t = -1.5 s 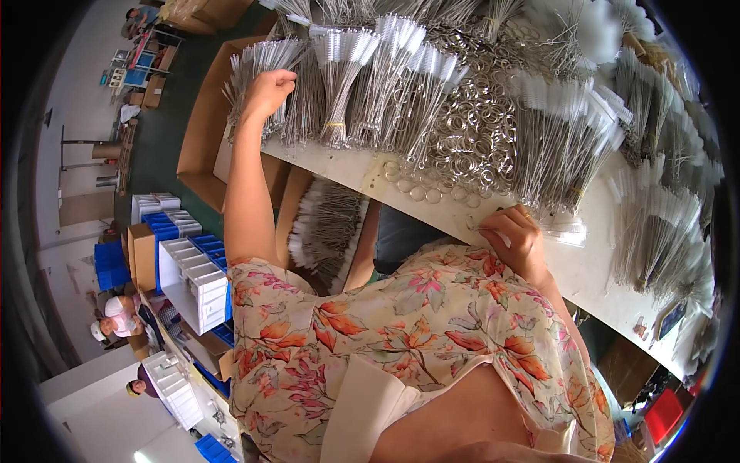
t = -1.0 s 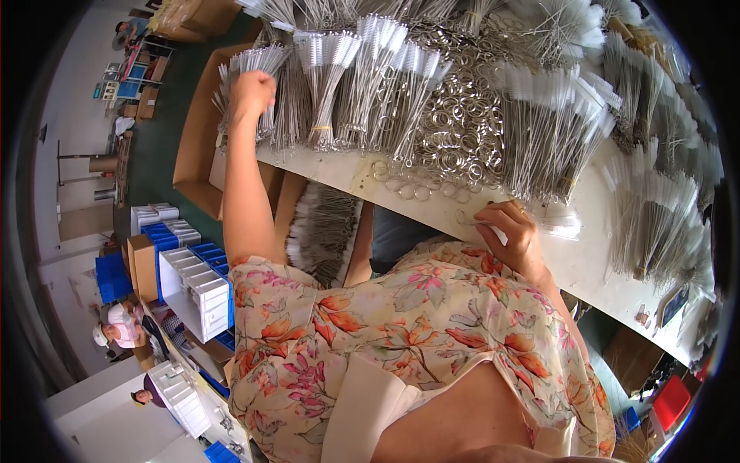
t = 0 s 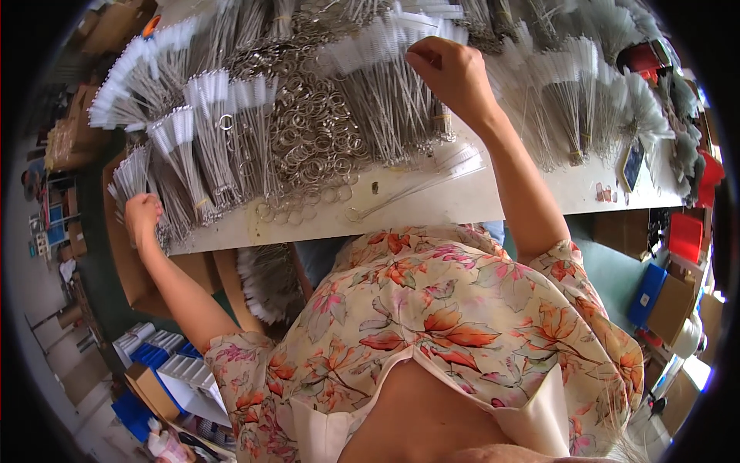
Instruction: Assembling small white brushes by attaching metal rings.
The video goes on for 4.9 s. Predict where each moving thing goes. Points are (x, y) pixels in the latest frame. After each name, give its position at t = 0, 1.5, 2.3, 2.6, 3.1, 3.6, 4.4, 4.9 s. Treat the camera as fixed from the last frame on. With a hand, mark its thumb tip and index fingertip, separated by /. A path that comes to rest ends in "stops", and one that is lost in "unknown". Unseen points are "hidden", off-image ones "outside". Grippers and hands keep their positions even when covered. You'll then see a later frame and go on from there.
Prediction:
set of white brushes on a metal ring: (422, 185) (422, 185) (422, 185) (422, 185) (422, 185) (417, 184) (412, 183) (360, 187)
small bunch of white wire brushes: hidden (194, 109) (238, 85) (324, 54) (391, 174) (393, 150) (511, 199) (419, 191)
few thin white wire brushes: hidden (524, 99) (619, 117) (625, 84) (425, 189) hidden hidden hidden
left hand: (151, 195)/(156, 199) (203, 118)/(202, 120) (244, 101)/(263, 99) (327, 79)/(351, 80) (435, 103)/(434, 85) (446, 182)/(400, 44) (354, 215)/(340, 223) (330, 198)/(337, 181)
right hand: (414, 57)/(415, 54) (530, 82)/(530, 78) (616, 108)/(618, 110) (635, 60)/(621, 58) (472, 66)/(438, 73) (391, 145)/(384, 151) (462, 199)/(455, 193) (380, 197)/(374, 191)

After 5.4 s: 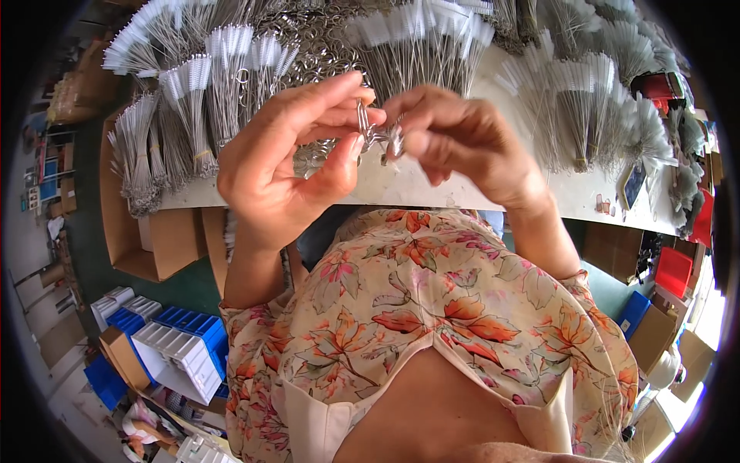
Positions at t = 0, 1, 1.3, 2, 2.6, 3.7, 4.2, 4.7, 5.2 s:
set of white brushes on a metal ring: (370, 137) (415, 98) (442, 118) (412, 94) (415, 97) (357, 93) (289, 125) (160, 245) (276, 220)
small bunch of white wire brushes: (399, 141) (430, 81) (438, 68) (431, 81) (425, 94) (362, 96) (297, 128) (170, 233) (275, 221)
left hand: (355, 126)/(356, 83) (365, 69)/(377, 14) (373, 77)/(387, 26) (337, 70)/(327, 17) (363, 67)/(357, 6) (318, 53)/(329, 49) (231, 52)/(256, 51) (108, 190)/(128, 174) (282, 241)/(280, 238)
right hand: (407, 136)/(392, 137) (425, 66)/(416, 61) (420, 60)/(414, 49) (436, 67)/(412, 62) (417, 70)/(394, 62) (365, 74)/(358, 74) (302, 91)/(300, 79) (267, 149)/(270, 138) (320, 196)/(321, 191)

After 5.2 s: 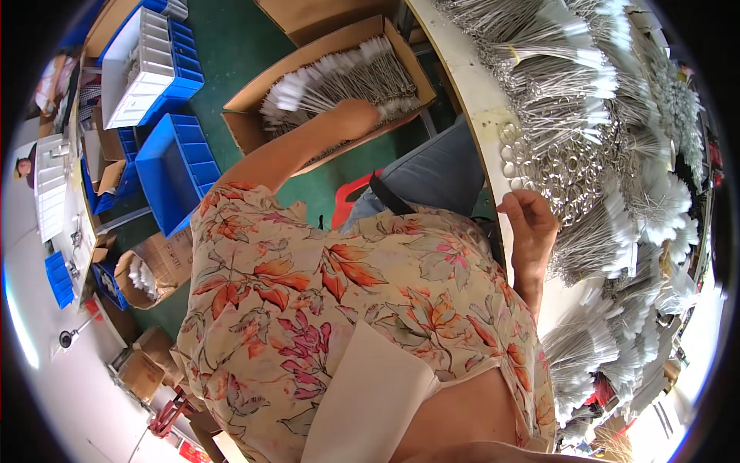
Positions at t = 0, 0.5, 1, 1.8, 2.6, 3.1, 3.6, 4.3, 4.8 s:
pair of white wire brushes: hidden hidden hidden (660, 47) (617, 44) (652, 55) (650, 49) (621, 97) (584, 104)
few white-bristled wire brushes: hidden hidden hidden hidden hidden (677, 210) (617, 240) (648, 225) (651, 235)
left hand: (368, 126)/(368, 121) (390, 132)/(391, 128) (589, 2)/(584, 0) (654, 52)/(649, 48) (608, 53)/(603, 47) (644, 60)/(638, 54) (640, 56)/(637, 52) (613, 121)/(613, 122) (578, 110)/(583, 127)
right hand: (506, 198)/(508, 197) (502, 205)/(504, 201) (605, 252)/(607, 247) (634, 238)/(632, 234) (715, 266)/(716, 268) (679, 217)/(675, 222) (621, 247)/(620, 234) (665, 215)/(668, 205) (630, 210)/(629, 202)

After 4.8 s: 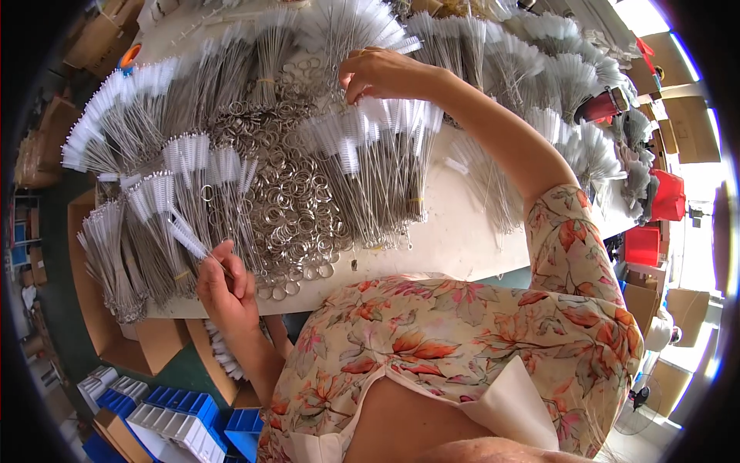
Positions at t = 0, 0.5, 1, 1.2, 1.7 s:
pair of white wire brushes: (201, 250) (186, 278) (199, 265) (198, 265) (192, 252)
few white-bristled wire brushes: (391, 51) (431, 38) (460, 32) (467, 27) (532, 33)
left hand: (207, 262)/(224, 242) (195, 285)/(212, 266) (204, 276)/(230, 263) (206, 273)/(230, 261) (203, 254)/(222, 237)
right hand: (354, 89)/(344, 91) outside (452, 50)/(461, 48) (454, 46)/(461, 45) (542, 48)/(544, 48)

